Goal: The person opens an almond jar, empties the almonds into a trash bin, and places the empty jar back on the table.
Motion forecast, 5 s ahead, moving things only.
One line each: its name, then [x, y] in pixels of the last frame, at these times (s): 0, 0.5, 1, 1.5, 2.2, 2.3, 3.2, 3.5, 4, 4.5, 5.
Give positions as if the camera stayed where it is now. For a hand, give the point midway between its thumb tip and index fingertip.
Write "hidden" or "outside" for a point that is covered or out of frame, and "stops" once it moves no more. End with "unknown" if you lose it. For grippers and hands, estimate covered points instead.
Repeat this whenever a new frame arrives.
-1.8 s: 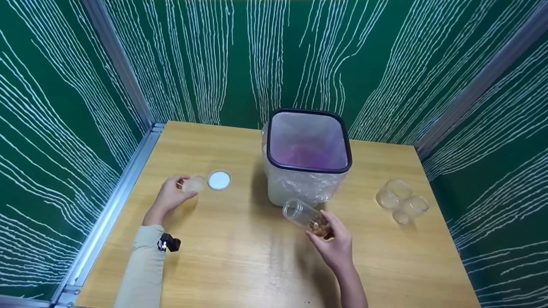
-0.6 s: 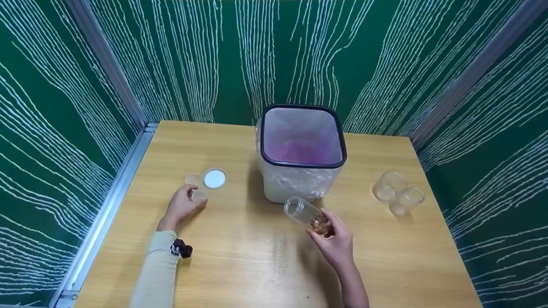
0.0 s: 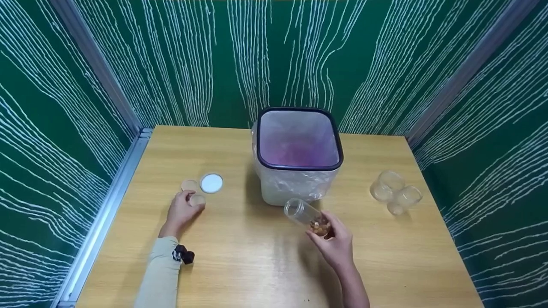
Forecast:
clear plastic almond jar: [307, 217] [309, 217] [311, 217] [314, 215] [320, 201] [320, 198] [331, 171] [330, 157] [339, 132] [335, 119] [336, 115]
handful of almonds: [319, 228] [322, 228] [323, 228] [327, 225] [332, 209] [332, 207] [346, 180] [345, 166] [354, 141] [351, 128] [350, 120]
left hand: [210, 197] [209, 196] [207, 193] [215, 181] [243, 151] [246, 146] [270, 130] stops
right hand: [324, 221] [326, 221] [327, 222] [332, 219] [338, 204] [338, 202] [350, 173] [350, 159] [359, 135] [356, 121] [357, 113]

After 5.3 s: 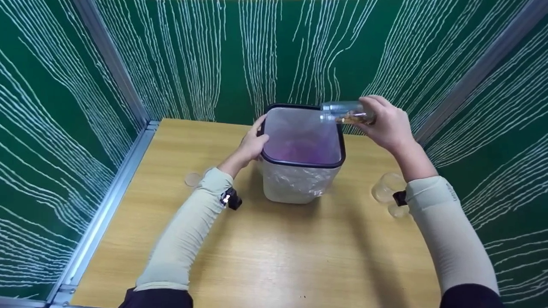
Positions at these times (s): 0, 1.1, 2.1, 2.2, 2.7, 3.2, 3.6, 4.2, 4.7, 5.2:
clear plastic almond jar: [347, 113] [349, 112] [350, 116] [349, 116] [342, 117] [340, 121] [341, 116] [341, 119] [339, 125] [343, 123]
handful of almonds: [356, 119] [352, 118] [348, 122] [347, 122] [333, 126] [332, 128] [332, 125] [330, 127] [328, 135] [330, 133]

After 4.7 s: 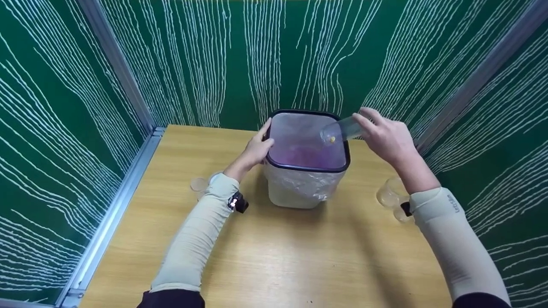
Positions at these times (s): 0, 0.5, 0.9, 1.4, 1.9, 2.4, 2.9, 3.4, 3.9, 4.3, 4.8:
clear plastic almond jar: [342, 130] [346, 128] [342, 134] [355, 129] [368, 140] [370, 153] [369, 160] [370, 174] [372, 180] [373, 185] [373, 187]
right hand: [368, 121] [373, 120] [369, 121] [376, 127] [383, 145] [377, 158] [376, 167] [374, 178] [376, 185] [378, 190] [379, 194]

